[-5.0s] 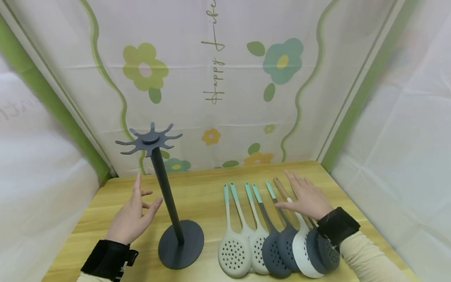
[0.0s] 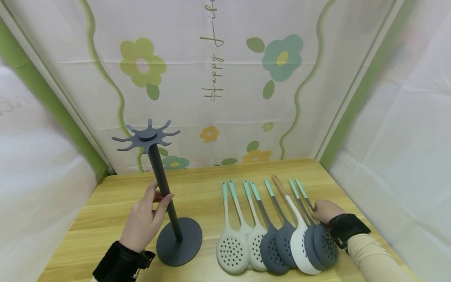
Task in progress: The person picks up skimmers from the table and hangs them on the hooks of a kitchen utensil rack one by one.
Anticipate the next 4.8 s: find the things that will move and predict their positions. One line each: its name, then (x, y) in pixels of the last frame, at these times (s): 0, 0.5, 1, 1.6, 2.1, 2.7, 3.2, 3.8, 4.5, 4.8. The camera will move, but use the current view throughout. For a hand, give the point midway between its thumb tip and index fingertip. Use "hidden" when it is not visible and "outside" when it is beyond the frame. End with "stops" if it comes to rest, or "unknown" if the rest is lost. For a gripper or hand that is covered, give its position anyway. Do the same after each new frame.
dark gray skimmer with mint handle: (318, 221) (317, 220) (317, 219) (312, 219) (311, 218) (307, 217) (304, 216) (301, 215) (299, 215) (298, 215)
right hand: (318, 218) (318, 217) (315, 216) (309, 213) (306, 213) (302, 212) (299, 211) (294, 212) (290, 212) (289, 212)

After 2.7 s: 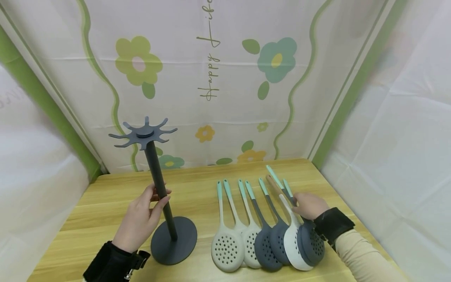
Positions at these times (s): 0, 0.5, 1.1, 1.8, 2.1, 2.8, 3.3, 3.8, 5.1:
dark gray skimmer with mint handle: (300, 215) (297, 214) (295, 213) (292, 213) (291, 213) (287, 213) (283, 211) (281, 208) (277, 203)
right hand: (295, 210) (292, 209) (288, 210) (284, 210) (283, 210) (279, 209) (276, 210) (274, 203) (269, 199)

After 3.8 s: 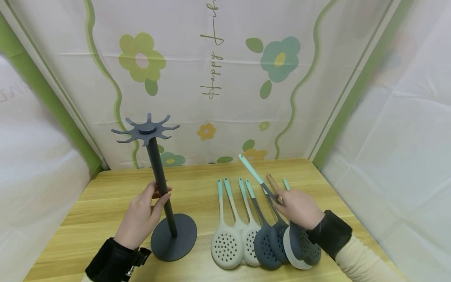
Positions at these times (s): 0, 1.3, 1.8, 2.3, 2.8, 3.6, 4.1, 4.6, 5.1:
dark gray skimmer with mint handle: (281, 208) (277, 203) (271, 200) (267, 196) (263, 192) (254, 191) (251, 190) (250, 191) (248, 191)
right hand: (274, 202) (269, 198) (266, 200) (262, 197) (259, 195) (252, 197) (248, 197) (247, 198) (245, 199)

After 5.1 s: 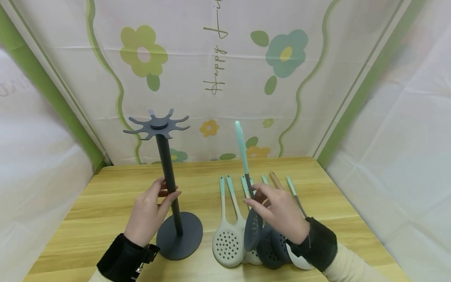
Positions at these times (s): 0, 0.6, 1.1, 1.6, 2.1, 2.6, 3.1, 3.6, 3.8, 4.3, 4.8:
dark gray skimmer with mint handle: (251, 190) (250, 188) (246, 188) (240, 187) (237, 188) (233, 187) (229, 185) (226, 184) (226, 184) (225, 184) (222, 186)
left hand: (175, 188) (178, 188) (181, 188) (183, 189) (185, 191) stops
right hand: (248, 198) (246, 197) (243, 198) (237, 197) (234, 198) (231, 197) (226, 196) (224, 195) (223, 195) (222, 194) (219, 195)

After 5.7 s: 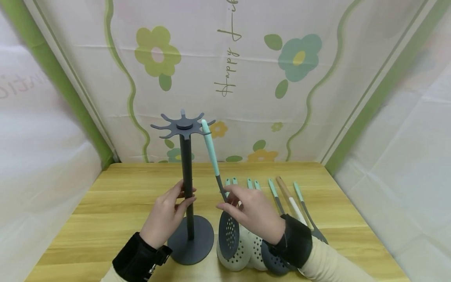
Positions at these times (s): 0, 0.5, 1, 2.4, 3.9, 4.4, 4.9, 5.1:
dark gray skimmer with mint handle: (223, 191) (217, 190) (212, 188) (208, 178) stops
right hand: (220, 201) (215, 202) (211, 201) (218, 199) (244, 199) (250, 201) (256, 199) (260, 200)

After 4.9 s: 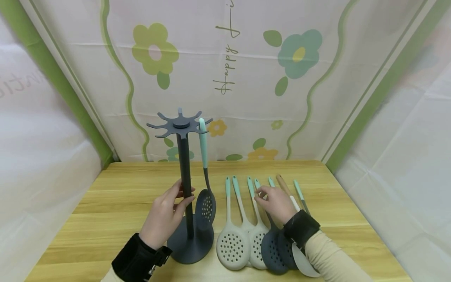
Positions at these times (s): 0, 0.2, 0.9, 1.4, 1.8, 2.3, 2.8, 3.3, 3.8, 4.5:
right hand: (256, 198) (259, 198) (272, 202) (277, 202) (284, 200) (291, 200) (302, 202) (307, 210) (309, 213) (310, 215)

